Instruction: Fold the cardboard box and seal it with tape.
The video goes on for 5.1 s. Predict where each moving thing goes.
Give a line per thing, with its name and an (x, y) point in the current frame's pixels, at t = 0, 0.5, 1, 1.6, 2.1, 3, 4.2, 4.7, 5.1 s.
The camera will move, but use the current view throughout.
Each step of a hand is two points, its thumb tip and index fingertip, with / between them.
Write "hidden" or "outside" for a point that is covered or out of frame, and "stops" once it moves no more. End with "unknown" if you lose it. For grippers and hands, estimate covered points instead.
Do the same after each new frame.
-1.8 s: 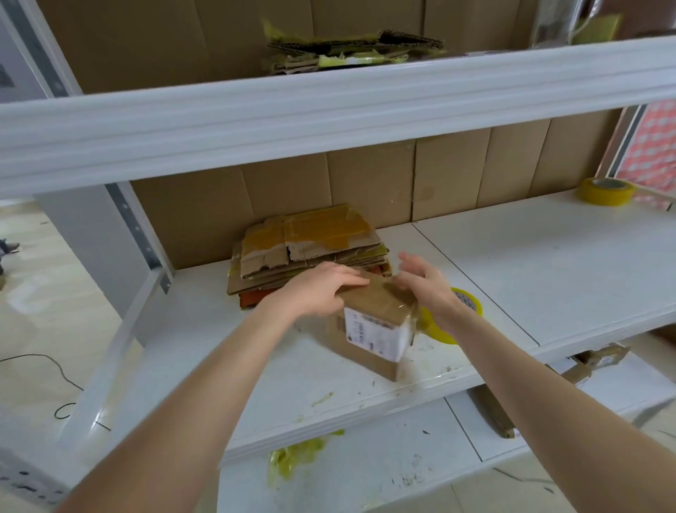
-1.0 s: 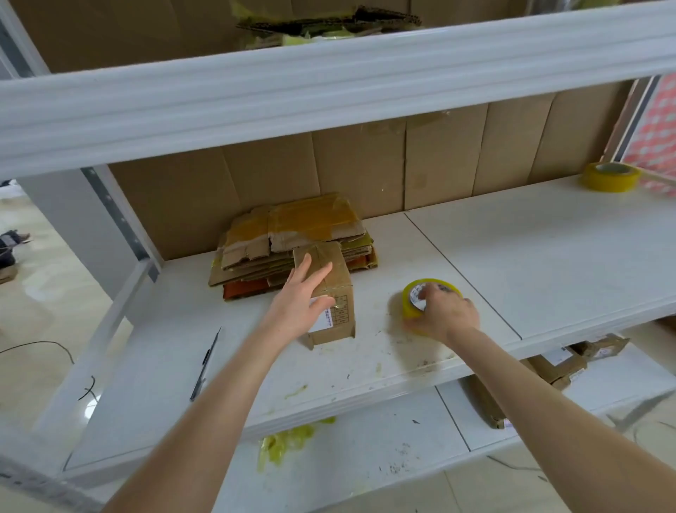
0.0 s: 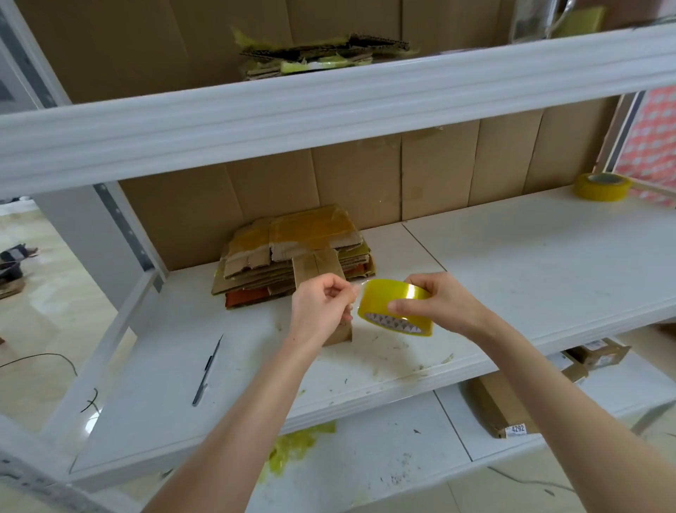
small brown cardboard box with white label: (320, 270) (320, 270) (320, 270) (320, 270) (320, 270) (317, 293) (316, 286) stops
yellow tape roll: (395, 307) (400, 331) (393, 289) (376, 285) (362, 298) (373, 307) (386, 312) (392, 320) (389, 321)
slim metal utility knife: (208, 370) (208, 370) (208, 370) (208, 370) (208, 370) (208, 370) (220, 356) (349, 296) (352, 293)
left hand: (355, 286)/(355, 292) (302, 297)/(304, 303) (272, 300)/(274, 308) (272, 298)/(275, 304) (287, 296)/(290, 299) (304, 302)/(319, 279) (209, 363)/(213, 357) (332, 306)/(343, 285) (335, 315)/(346, 294)
right hand: (384, 307)/(397, 309) (399, 320)/(401, 327) (380, 277)/(376, 266) (369, 276)/(363, 268) (352, 286)/(347, 279) (372, 295)/(368, 282) (365, 286)/(364, 285) (371, 283)/(372, 290) (374, 284)/(371, 293)

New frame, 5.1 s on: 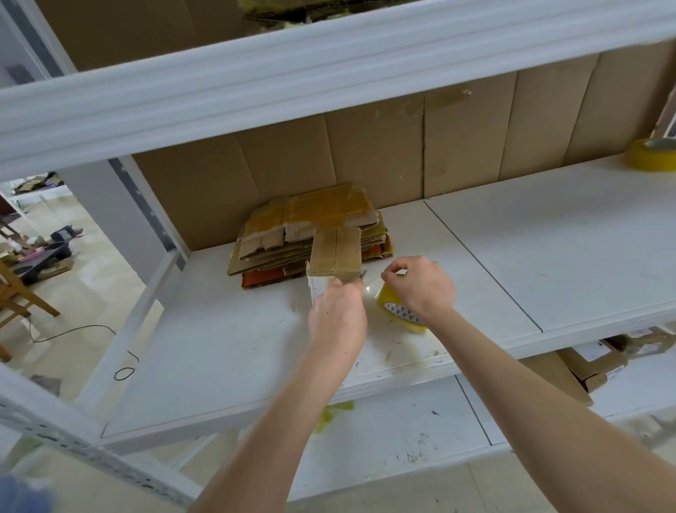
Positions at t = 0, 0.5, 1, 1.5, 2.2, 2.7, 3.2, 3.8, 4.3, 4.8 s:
small brown cardboard box with white label: (335, 262) (335, 262) (335, 262) (335, 262) (335, 262) (335, 262) (335, 262) (316, 269) (315, 265) (316, 278)
yellow tape roll: (402, 306) (394, 287) (404, 304) (395, 301) (410, 295) (401, 279) (422, 312) (428, 305) stops
slim metal utility knife: (362, 276) (338, 286) (314, 295) (244, 327) (241, 345) stops
left hand: (344, 298)/(356, 277) (351, 297)/(361, 284) (309, 300)/(315, 284) (239, 336)/(239, 330) (392, 258)/(392, 256) (382, 261)/(382, 270) (284, 297)/(289, 280) (320, 275)/(291, 251) (323, 272)/(291, 254) (304, 291)/(284, 267)
right hand: (388, 267)/(385, 276) (385, 261)/(382, 268) (394, 261)/(398, 266) (385, 262)/(386, 267) (397, 261)/(397, 261) (390, 270)/(385, 247) (382, 277)/(377, 269) (333, 281)/(336, 260) (321, 280)/(339, 258) (347, 280)/(348, 272)

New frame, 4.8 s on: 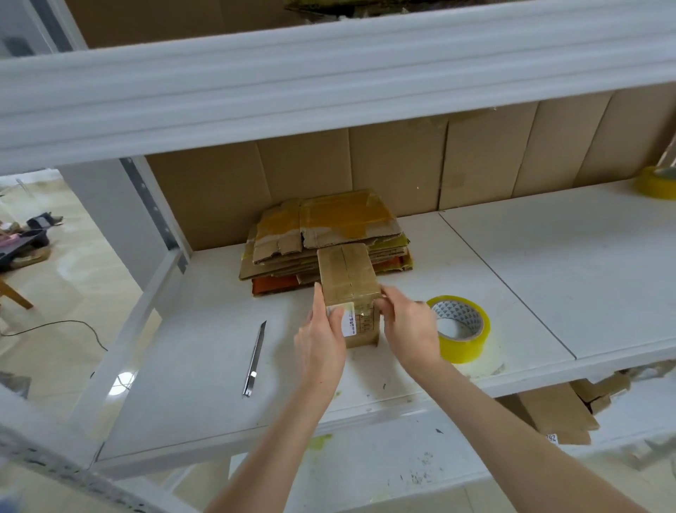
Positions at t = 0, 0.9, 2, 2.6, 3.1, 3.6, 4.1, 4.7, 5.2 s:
small brown cardboard box with white label: (350, 293) (351, 293) (490, 226) (643, 230) outside outside outside stops
left hand: (332, 305)/(310, 278) (330, 283)/(317, 270) (469, 247)/(440, 245) outside outside outside (659, 226)/(650, 206) (468, 281)/(459, 257) (340, 300)/(332, 284)
right hand: (378, 296)/(376, 287) (362, 281)/(366, 272) (549, 224)/(533, 231) outside outside outside outside/(674, 199) (494, 274)/(477, 248) (364, 285)/(350, 264)

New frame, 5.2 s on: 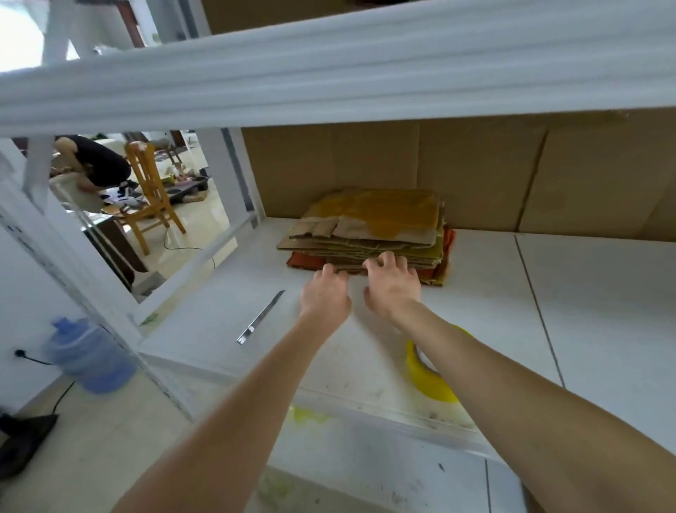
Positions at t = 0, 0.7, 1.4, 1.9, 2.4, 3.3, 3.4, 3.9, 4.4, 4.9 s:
slim metal utility knife: (260, 317) (239, 328) (222, 323) stops
larger cardboard box covered in orange tape: (370, 215) (370, 215) (370, 215) (369, 219) (352, 221) (342, 268) (347, 268) (338, 272) (339, 273) (338, 267)
left hand: (343, 292)/(343, 275) (255, 298)/(262, 288) (375, 290)/(383, 278) (327, 237)/(328, 233) (300, 203)/(285, 210) (283, 259)/(265, 201) (292, 269)/(275, 205) (287, 250)/(288, 228) (285, 241)/(297, 222) (296, 242)/(291, 219)
right hand: (370, 285)/(367, 260) (322, 299)/(331, 281) (446, 327)/(443, 312) (415, 224)/(419, 230) (410, 257)/(417, 247) (374, 284)/(426, 255) (371, 288)/(415, 261) (387, 252)/(383, 267) (396, 246)/(394, 277) (389, 278)/(380, 287)

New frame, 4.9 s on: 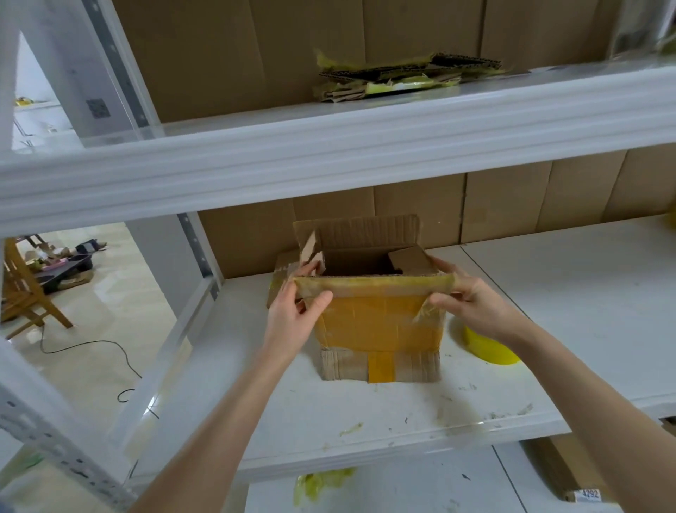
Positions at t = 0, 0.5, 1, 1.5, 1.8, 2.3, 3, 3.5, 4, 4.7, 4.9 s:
yellow tape roll: (492, 341) (492, 341) (492, 341) (492, 341) (492, 341) (492, 338) (403, 240) (387, 246) (360, 243) stops
larger cardboard box covered in orange tape: (372, 305) (375, 307) (375, 312) (376, 322) (375, 321) (382, 325) stops
left hand: (329, 291)/(322, 269) (326, 269)/(330, 265) (341, 274)/(333, 253) (349, 308)/(337, 262) (355, 306)/(337, 257) (373, 315)/(362, 263) (372, 319)/(356, 263) (350, 234)/(347, 245) (302, 260)/(305, 269) (290, 300)/(291, 302) (324, 281)/(303, 257)
right hand: (428, 301)/(422, 312) (417, 263)/(429, 256) (410, 267)/(424, 232) (403, 289)/(406, 249) (399, 281)/(403, 248) (469, 294)/(472, 290) (385, 198)/(381, 210) (340, 209)/(352, 210) (365, 235)/(350, 206) (356, 242)/(335, 213) (358, 242)/(332, 211)

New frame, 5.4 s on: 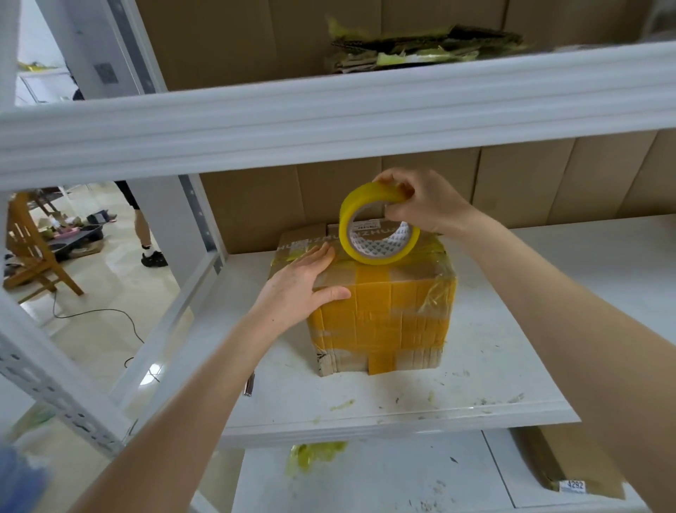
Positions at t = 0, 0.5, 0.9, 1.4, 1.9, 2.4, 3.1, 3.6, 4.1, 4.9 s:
yellow tape roll: (379, 223) (443, 218) (434, 216) (485, 220) (510, 265) (517, 276) (471, 315) (461, 317) (460, 316) (485, 315)
slim metal utility knife: (249, 384) (249, 384) (249, 384) (249, 384) (249, 384) (249, 384) (249, 384) (249, 384) (295, 330) hidden
larger cardboard box covered in orange tape: (378, 307) (384, 309) (386, 312) (389, 307) (392, 301) (386, 296) (371, 294) (362, 290) stops
left hand: (351, 290)/(334, 242) (370, 285)/(352, 248) (398, 282)/(375, 235) (396, 286)/(384, 241) (470, 279)/(419, 236) (446, 274)/(443, 240) (421, 276)/(419, 249) (296, 319)/(292, 308) (279, 340)/(277, 338) (422, 275)/(425, 254)
right hand: (383, 212)/(371, 183) (436, 202)/(411, 171) (446, 227)/(452, 194) (489, 209)/(469, 173) (507, 262)/(486, 220) (482, 245)/(476, 244) (439, 279)/(436, 274) (434, 277)/(437, 275) (436, 277)/(436, 273) (452, 269)/(449, 273)

